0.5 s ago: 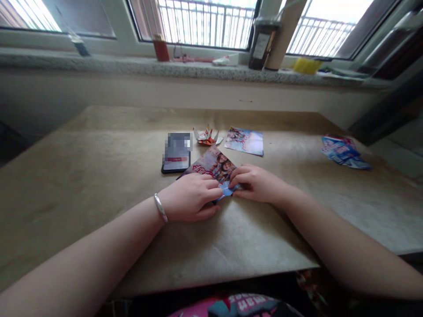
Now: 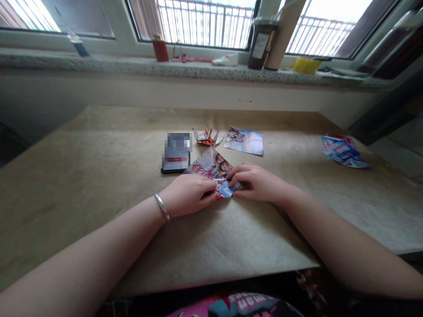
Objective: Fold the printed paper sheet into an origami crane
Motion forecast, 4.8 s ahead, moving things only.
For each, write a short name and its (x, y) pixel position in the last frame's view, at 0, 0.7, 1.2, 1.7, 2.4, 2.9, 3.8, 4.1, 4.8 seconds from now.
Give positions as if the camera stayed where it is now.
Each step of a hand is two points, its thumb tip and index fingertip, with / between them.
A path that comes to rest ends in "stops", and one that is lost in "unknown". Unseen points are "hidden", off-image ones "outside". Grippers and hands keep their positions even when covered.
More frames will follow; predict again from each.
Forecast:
left hand: (220, 194)/(209, 198) (208, 182)/(200, 185) (207, 181)/(201, 183) (204, 179)/(198, 183) (203, 180)/(198, 185) (214, 187)/(212, 188) (213, 188)/(216, 185) (214, 190)/(217, 186) (214, 198)/(221, 188)
right hand: (233, 194)/(231, 190) (234, 185)/(230, 179) (233, 184)/(223, 185) (231, 183)/(221, 183) (231, 183)/(220, 183) (230, 183)/(220, 182) (231, 182)/(228, 184) (231, 182)/(227, 183) (231, 185)/(225, 188)

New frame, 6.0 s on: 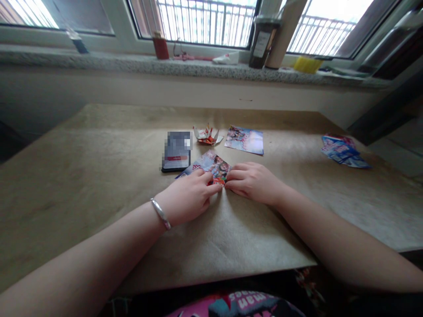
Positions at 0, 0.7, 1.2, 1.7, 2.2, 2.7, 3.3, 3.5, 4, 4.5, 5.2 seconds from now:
left hand: (211, 196)/(219, 190) (211, 195)/(219, 190) (211, 195)/(220, 189) (211, 196)/(220, 190) (212, 193)/(220, 190) (216, 192)/(226, 189) (219, 193)/(227, 189) (220, 193)/(225, 191) (212, 193)/(215, 194) (203, 195)/(205, 201) (203, 197)/(209, 200)
right hand: (229, 188)/(227, 189) (239, 182)/(236, 186) (243, 180)/(242, 184) (250, 178)/(249, 183) (250, 177)/(247, 179) (240, 183)/(234, 183) (235, 186)/(231, 189) (234, 186)/(231, 190) (235, 187)/(231, 190) (237, 187)/(231, 191) (234, 188)/(224, 192)

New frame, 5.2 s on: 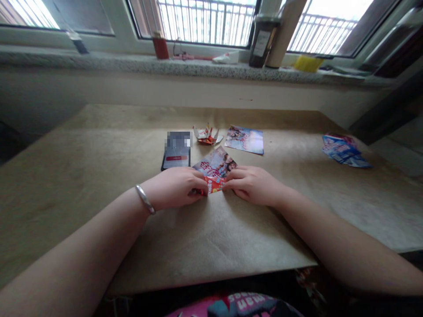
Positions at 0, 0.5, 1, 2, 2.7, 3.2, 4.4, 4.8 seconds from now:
colorful printed paper sheet: (216, 172) (216, 172) (217, 172) (229, 184) (229, 169) (225, 170) (232, 169) (233, 169)
left hand: (201, 195)/(207, 198) (201, 195)/(202, 199) (210, 192)/(218, 185) (209, 186)/(220, 187) (216, 194)/(223, 186) (212, 187)/(212, 176) (215, 201)/(226, 182) (215, 203)/(225, 175)
right hand: (233, 187)/(222, 191) (244, 185)/(238, 189) (240, 178)/(235, 181) (242, 171)/(235, 163) (250, 162)/(244, 158) (239, 172)/(236, 172) (238, 180)/(239, 186) (238, 174)/(238, 175)

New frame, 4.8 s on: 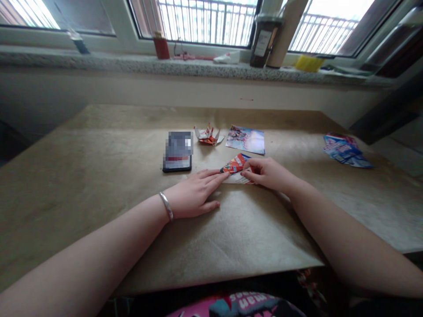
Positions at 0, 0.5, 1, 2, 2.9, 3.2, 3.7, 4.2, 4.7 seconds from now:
left hand: (219, 203)/(229, 175) (220, 203)/(228, 178) (220, 203)/(229, 179) (221, 203)/(230, 179) (221, 192)/(225, 184) (222, 191)/(223, 184) (221, 190)/(220, 186) (216, 190)/(214, 189) (218, 195)/(224, 188)
right hand: (242, 174)/(242, 175) (242, 171)/(243, 172) (249, 171)/(253, 174) (233, 174)/(235, 174) (232, 174)/(235, 174) (231, 174)/(235, 173) (231, 174)/(236, 172) (232, 175)/(236, 173) (234, 174)/(239, 175)

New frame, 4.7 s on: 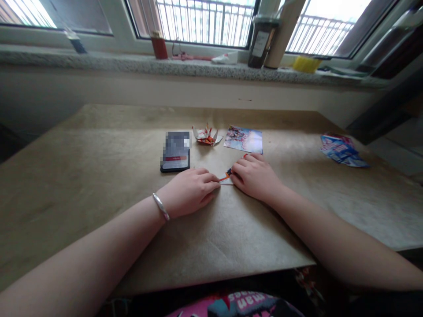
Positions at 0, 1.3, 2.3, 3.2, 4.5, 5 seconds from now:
colorful printed paper sheet: (231, 173) (236, 172) (228, 169) (223, 166) stops
left hand: (215, 195)/(221, 189) (212, 190)/(213, 190) (215, 193)/(212, 195) (214, 204)/(219, 191) (216, 202)/(224, 190) (217, 202)/(224, 190)
right hand: (231, 174)/(236, 175) (227, 179)/(230, 179) (224, 183)/(222, 183) (229, 180)/(222, 183) (230, 185)/(224, 187) (229, 186)/(225, 188)

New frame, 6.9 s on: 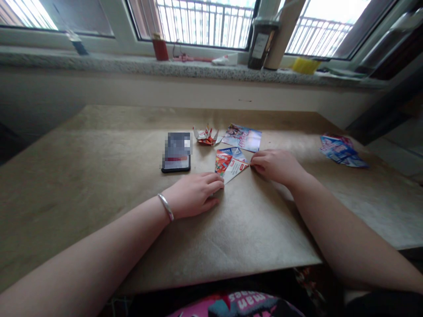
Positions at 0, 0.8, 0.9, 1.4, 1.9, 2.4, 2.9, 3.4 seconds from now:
left hand: (218, 200)/(224, 191) (224, 195)/(228, 184) (223, 194)/(227, 186) (211, 193)/(221, 195) (210, 196)/(217, 198) (215, 194)/(217, 196) stops
right hand: (257, 164)/(253, 167) (234, 178)/(228, 182) (235, 179)/(229, 182) (237, 179)/(231, 183) (237, 179)/(231, 183) (236, 180)/(230, 183) (236, 180)/(230, 184) (232, 186)/(223, 189)

